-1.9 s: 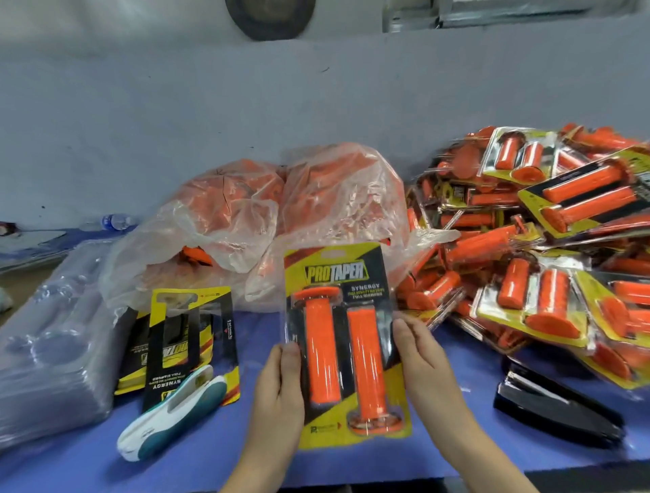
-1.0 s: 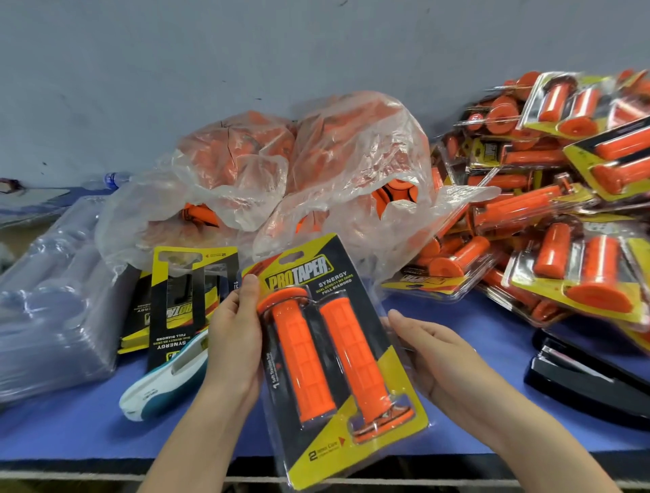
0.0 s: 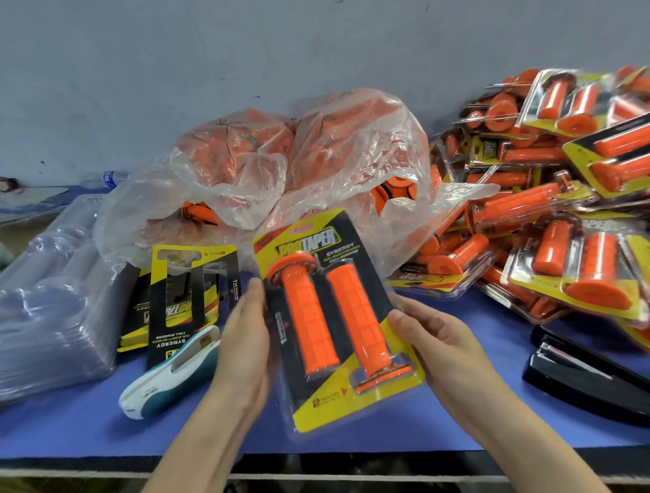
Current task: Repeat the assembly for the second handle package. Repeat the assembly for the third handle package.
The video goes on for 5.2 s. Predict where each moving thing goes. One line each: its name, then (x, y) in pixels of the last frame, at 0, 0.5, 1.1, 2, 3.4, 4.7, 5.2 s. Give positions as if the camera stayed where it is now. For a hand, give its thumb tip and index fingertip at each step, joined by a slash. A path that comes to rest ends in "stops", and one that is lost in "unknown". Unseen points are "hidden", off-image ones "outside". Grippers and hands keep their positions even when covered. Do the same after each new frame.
packaged pair of orange grips: (333, 320) (373, 273) outside hidden hidden hidden hidden
clear plastic clamshell: (53, 283) (53, 283) (53, 283) (53, 283) (25, 269) outside outside
left hand: (259, 278)/(289, 279) (340, 305)/(334, 293) (623, 7)/(626, 38) (263, 222)/(275, 212) (61, 261)/(38, 252) outside outside
right hand: (392, 319)/(374, 296) (438, 276)/(416, 270) (641, 239)/(576, 221) (307, 271)/(289, 259) (112, 294)/(92, 299) (13, 260)/outside outside

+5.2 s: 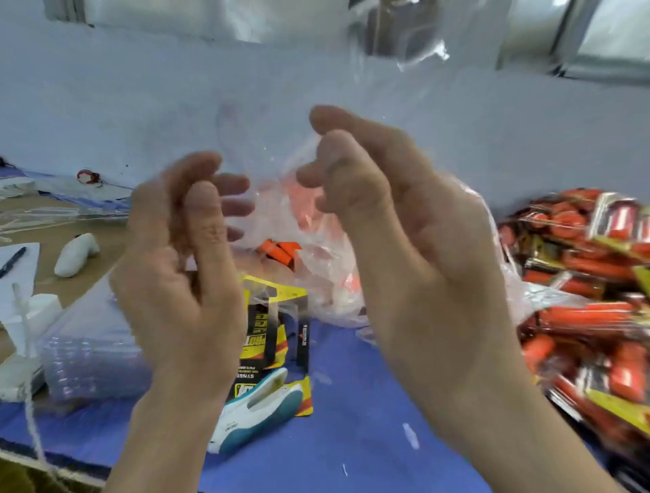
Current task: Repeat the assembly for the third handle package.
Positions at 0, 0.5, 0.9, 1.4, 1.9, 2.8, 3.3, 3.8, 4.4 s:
clear plastic clamshell: (289, 152) (441, 311) (452, 302) (480, 412) (489, 428) (488, 446) (486, 441) stops
yellow and black insert card: (272, 341) (272, 341) (272, 341) (272, 341) (272, 341) (276, 340) (265, 333) (273, 250) (304, 326)
left hand: (194, 190)/(213, 166) (276, 292)/(292, 301) (236, 276)/(257, 287) (320, 367)/(325, 361) (314, 393)/(312, 352) (288, 336)/(281, 350) (249, 326)/(234, 316) (267, 280)/(254, 301) (281, 297)/(287, 317)
right hand: (330, 146)/(305, 110) (622, 357)/(621, 326) (540, 332)/(524, 299) outside (464, 384)/(445, 364) (438, 376)/(429, 365) (437, 378)/(429, 365) (436, 370)/(423, 356) (388, 329)/(359, 328)

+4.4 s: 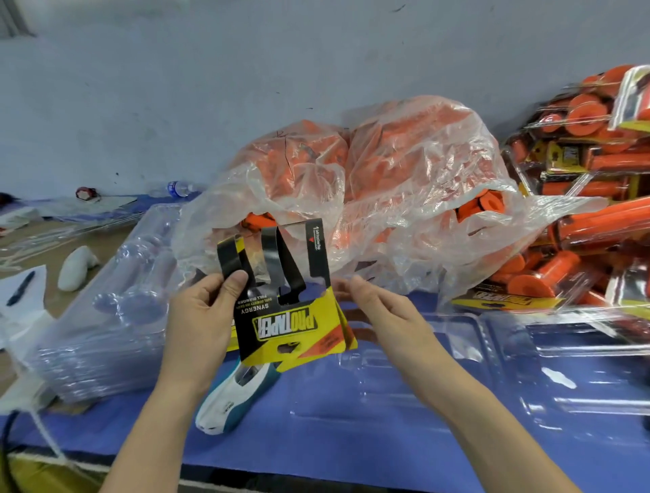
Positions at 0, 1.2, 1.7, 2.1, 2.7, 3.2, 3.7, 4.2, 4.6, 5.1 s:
clear plastic clamshell: (493, 376) (493, 376) (493, 376) (493, 376) (493, 376) (516, 374) stops
yellow and black insert card: (282, 295) hidden hidden hidden (389, 231) (393, 365) (396, 371) (397, 372) (394, 371) (392, 368)
yellow and black insert card: (340, 325) (326, 266) (275, 279) (267, 307) (238, 331) stops
right hand: (351, 280)/(320, 285) (360, 273)/(337, 281) (259, 323)/(245, 326) (274, 321)/(292, 362) (505, 265)/(482, 258) (476, 317)/(463, 305) (464, 331)/(455, 320) (467, 336)/(457, 332) (473, 337)/(465, 333) (490, 328)/(479, 335)

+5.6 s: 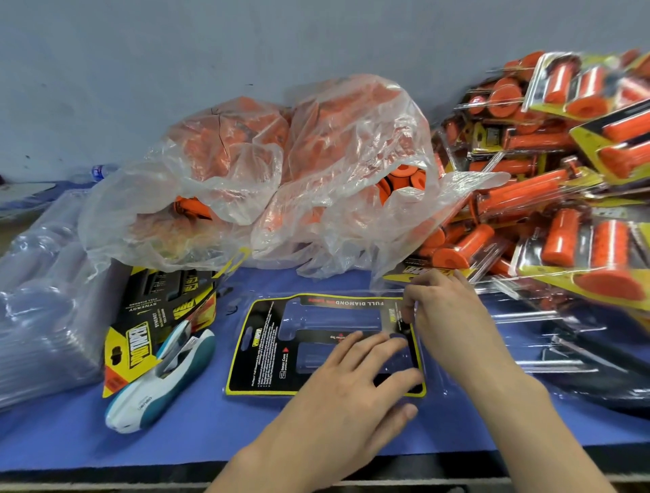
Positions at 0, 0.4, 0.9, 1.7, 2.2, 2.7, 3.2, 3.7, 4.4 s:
orange handlebar grip: hidden hidden hidden hidden hidden hidden (343, 234) (324, 260) (330, 311)
left hand: (406, 401)/(410, 377) (406, 384)/(413, 350) (199, 224)/(201, 231) (374, 184)/(393, 199) unknown
right hand: (418, 305)/(405, 319) (415, 303)/(402, 313) (376, 255)/(356, 265) (393, 256)/(393, 262) (408, 235)/(384, 225) (426, 226)/(400, 220) (378, 230)/(371, 211) (363, 265)/(353, 243) (389, 315)/(385, 304)

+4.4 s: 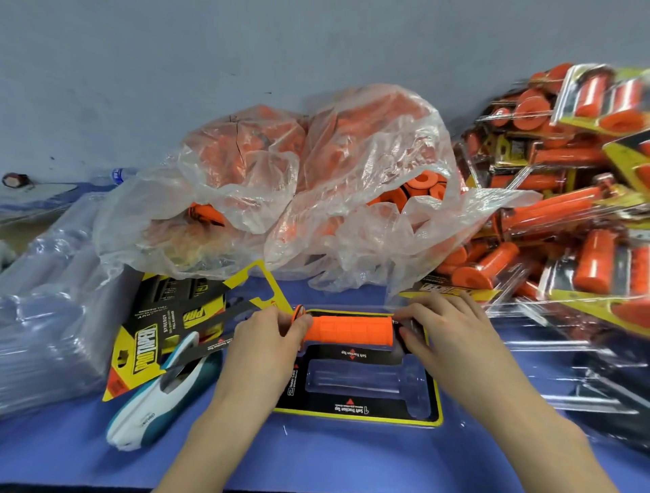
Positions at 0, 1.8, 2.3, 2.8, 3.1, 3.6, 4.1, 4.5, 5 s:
clear plastic clamshell: (452, 366) (452, 366) (452, 366) (452, 366) (452, 366) (452, 366) (452, 366) (465, 365) (461, 352)
orange handlebar grip: hidden hidden hidden (218, 227) (301, 262) (338, 281) (380, 374) stops
right hand: (406, 337)/(402, 324) (360, 250)/(346, 248) (369, 251)/(354, 248) (347, 253)/(334, 228) (351, 257)/(344, 254) (387, 281)/(361, 261) (478, 278)/(455, 265) (537, 350)/(523, 344) (522, 399)/(543, 382)

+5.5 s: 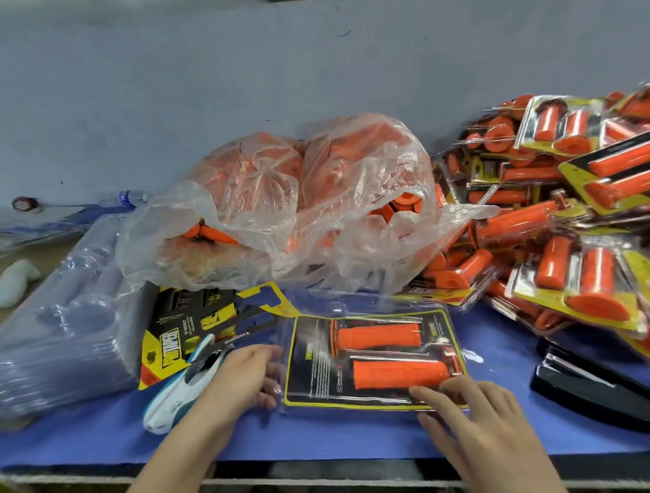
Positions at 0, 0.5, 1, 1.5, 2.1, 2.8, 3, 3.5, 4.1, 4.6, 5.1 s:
clear plastic clamshell: (371, 358) (368, 366) (369, 374) (358, 362) (374, 359) (349, 374) (351, 370) (343, 359) (354, 351) (356, 364) (372, 365)
yellow and black insert card: (371, 360) (368, 366) (369, 374) (360, 363) (378, 359) (353, 373) (355, 369) (346, 363) (358, 353) (359, 366) (375, 365)
orange handlebar grip: (376, 336) (370, 341) (371, 349) (373, 344) (384, 335) (364, 344) (370, 345) (363, 350) (373, 343) (367, 343) (386, 344)
orange handlebar grip: (404, 374) (398, 376) (401, 382) (398, 372) (405, 372) (363, 389) (358, 382) (336, 375) (346, 370) (355, 382) (404, 377)
left hand: (268, 347)/(284, 357) (294, 355)/(295, 354) (293, 343)/(289, 370) (391, 415)/(387, 395) (341, 382)/(335, 393) (281, 365)/(281, 369) (286, 362)/(298, 349) (374, 433)/(371, 421) (372, 416)/(343, 429) (382, 431)/(366, 430) (388, 396)/(384, 406)
right hand: (431, 399)/(419, 391) (449, 398)/(426, 395) (432, 395)/(413, 396) (430, 381)/(404, 385) (462, 391)/(475, 402) (420, 396)/(423, 397) (413, 398)/(413, 405) (393, 412)/(389, 417) (380, 406)/(389, 412) (395, 417)/(399, 426) (410, 402)/(407, 401)

